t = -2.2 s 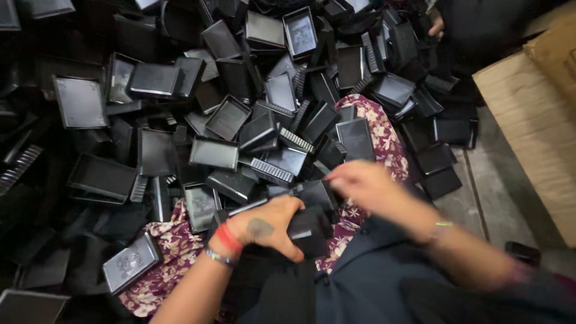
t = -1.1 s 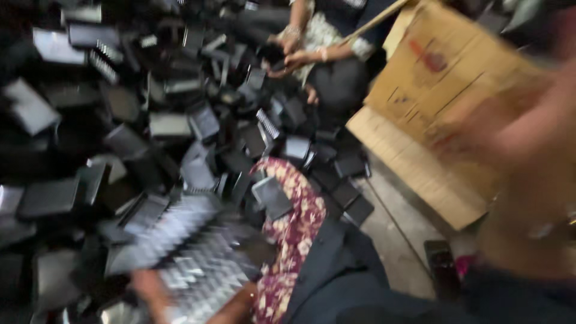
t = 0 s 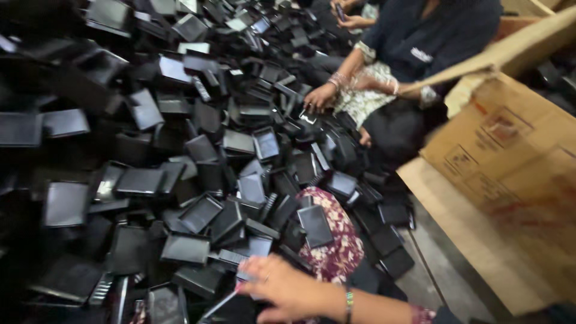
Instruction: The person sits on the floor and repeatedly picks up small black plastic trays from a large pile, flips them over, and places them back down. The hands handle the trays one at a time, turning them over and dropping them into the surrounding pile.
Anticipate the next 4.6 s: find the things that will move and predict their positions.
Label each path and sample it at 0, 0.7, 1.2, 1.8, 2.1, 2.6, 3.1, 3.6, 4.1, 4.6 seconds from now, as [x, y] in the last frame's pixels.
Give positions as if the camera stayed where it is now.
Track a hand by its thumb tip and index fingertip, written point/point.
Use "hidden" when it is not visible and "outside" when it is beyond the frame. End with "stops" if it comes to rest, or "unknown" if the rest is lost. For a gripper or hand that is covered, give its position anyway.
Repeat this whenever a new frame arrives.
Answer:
black ribbed plastic case: hidden outside outside [179, 319] outside outside [251, 310] [251, 320] hidden hidden
black plastic case: hidden [282, 261] [243, 294] [234, 268] [219, 290] [233, 271] [255, 265] [256, 268] outside hidden
left hand: [186, 298]/[177, 277] outside outside outside/[151, 321] outside outside [251, 323]/[228, 302] [243, 309]/[232, 285] [299, 291]/[282, 257] [315, 282]/[297, 242]
right hand: [264, 315]/[242, 285] [278, 278]/[269, 246] [242, 304]/[220, 272] [230, 268]/[226, 261] [213, 301]/[219, 267] [227, 273]/[230, 243] [264, 286]/[252, 248] [263, 295]/[250, 241] [547, 174]/outside [346, 295]/[313, 260]

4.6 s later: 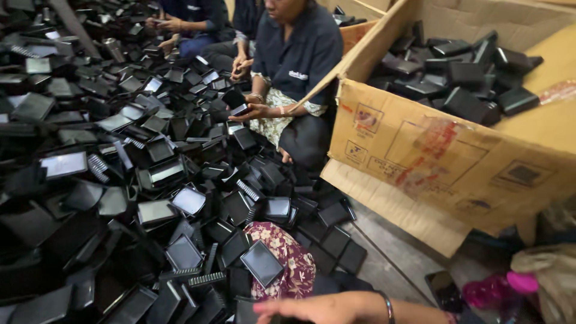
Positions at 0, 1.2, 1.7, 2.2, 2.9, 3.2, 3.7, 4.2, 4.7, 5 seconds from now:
small stack of black cases: [288, 319] [272, 318] hidden hidden hidden hidden hidden hidden hidden hidden
right hand: outside/[257, 313] [286, 316]/[260, 279] unknown

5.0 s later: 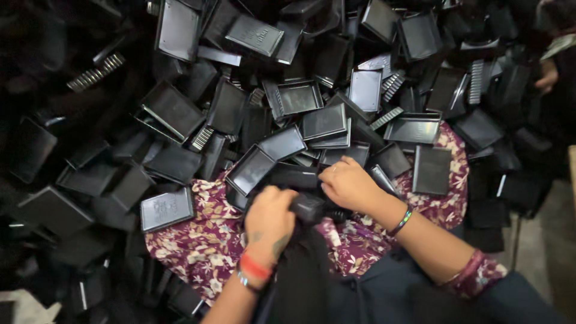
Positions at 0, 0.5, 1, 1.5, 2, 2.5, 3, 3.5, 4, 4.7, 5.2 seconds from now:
black plastic tray: hidden hidden hidden hidden hidden [175, 159] [290, 187] [195, 185] [91, 207] [295, 174] [336, 218]
left hand: [286, 210]/[289, 200] [327, 239]/[328, 232] [232, 262]/[211, 283] [290, 272]/[285, 273] [249, 252]/[247, 244] [183, 162]/[172, 144] [283, 178]/[292, 179] [202, 189]/[218, 187] [132, 212]/[157, 199] [292, 179]/[299, 171] [289, 158]/[291, 140]
right hand: [325, 190]/[322, 179] [324, 216]/[310, 197] [314, 158]/[317, 146] [295, 237]/[279, 233] [320, 129]/[327, 121] [312, 200]/[309, 190] [360, 146]/[365, 124] [492, 161]/[500, 146] [453, 162]/[460, 155] [370, 203]/[365, 178] [359, 213]/[318, 203]

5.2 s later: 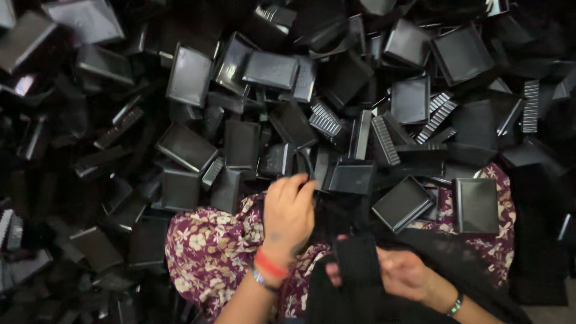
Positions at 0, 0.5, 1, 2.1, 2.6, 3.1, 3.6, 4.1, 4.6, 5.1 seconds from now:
black plastic tray: [357, 265] [385, 224] [374, 226] [353, 238] [328, 256] [331, 252] [320, 249] stops
black plastic tray lid: [304, 180] [314, 181] [352, 218] hidden hidden hidden hidden hidden hidden hidden
black plastic tray: [275, 218] [275, 218] [275, 218] [275, 218] [275, 218] [275, 218] [276, 217] [375, 234] [393, 274] [369, 253]
black embossed lid: hidden hidden hidden hidden hidden hidden hidden hidden [345, 219] [350, 242]
left hand: [308, 196]/[310, 178] [336, 220]/[312, 202] [364, 254]/[344, 229] [349, 244]/[314, 194] [317, 253]/[309, 235] [323, 270]/[307, 246] [297, 229]/[279, 214] [352, 240]/[354, 231] [343, 231]/[316, 198] [384, 286]/[344, 215]
right hand: [384, 262]/[339, 243] [416, 220]/[385, 188] [396, 252]/[372, 206] [352, 271]/[357, 216] [351, 286]/[347, 241] [360, 267]/[353, 240] [470, 207]/[510, 181] [370, 265]/[385, 197] [407, 284]/[385, 246] [381, 291]/[367, 232]

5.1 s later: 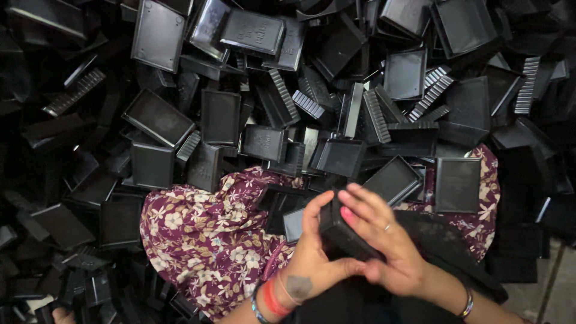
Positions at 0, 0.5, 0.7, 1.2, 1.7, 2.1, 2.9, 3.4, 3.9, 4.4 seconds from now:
black embossed lid: [204, 167] [212, 174] [211, 155] [287, 212] [360, 209] [368, 222] [372, 240] [366, 226] [308, 212] hidden
glossy black plastic tray: [457, 184] [457, 184] [457, 184] [446, 183] [416, 232] [399, 223] [388, 243] [366, 226] [308, 212] hidden
shallow black plastic tray: [393, 182] [393, 182] [393, 182] [393, 182] [393, 182] [393, 182] [393, 182] [393, 182] [341, 157] [418, 179]
left hand: [363, 265]/[327, 193] [230, 175]/[208, 165] [232, 167]/[209, 162] [290, 226]/[279, 173] [363, 240]/[355, 176] [378, 256]/[362, 185] [397, 265]/[382, 209] [339, 239]/[333, 213] [218, 75]/[209, 54] [316, 196]/[319, 162]
right hand: [359, 270]/[349, 211] [359, 236]/[356, 201] [379, 195]/[381, 180] [434, 195]/[486, 159] [426, 245]/[417, 200] [418, 251]/[401, 219] [412, 272]/[398, 230] [404, 230]/[396, 198] [363, 173]/[352, 158] [430, 195]/[446, 156]

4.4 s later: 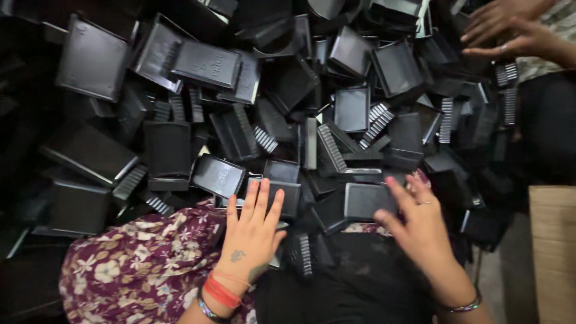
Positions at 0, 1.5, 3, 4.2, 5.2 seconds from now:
shallow black plastic tray: [369, 202] [341, 209] [341, 209] [343, 198] [373, 181]
left hand: [276, 224]/[278, 190] [320, 267]/[298, 210] [265, 260]/[250, 236] [272, 251]/[261, 217] [277, 247]/[282, 222]
right hand: [380, 216]/[390, 180] [331, 270]/[331, 214] [322, 259]/[306, 244] [308, 238]/[312, 216] [370, 187]/[384, 161]

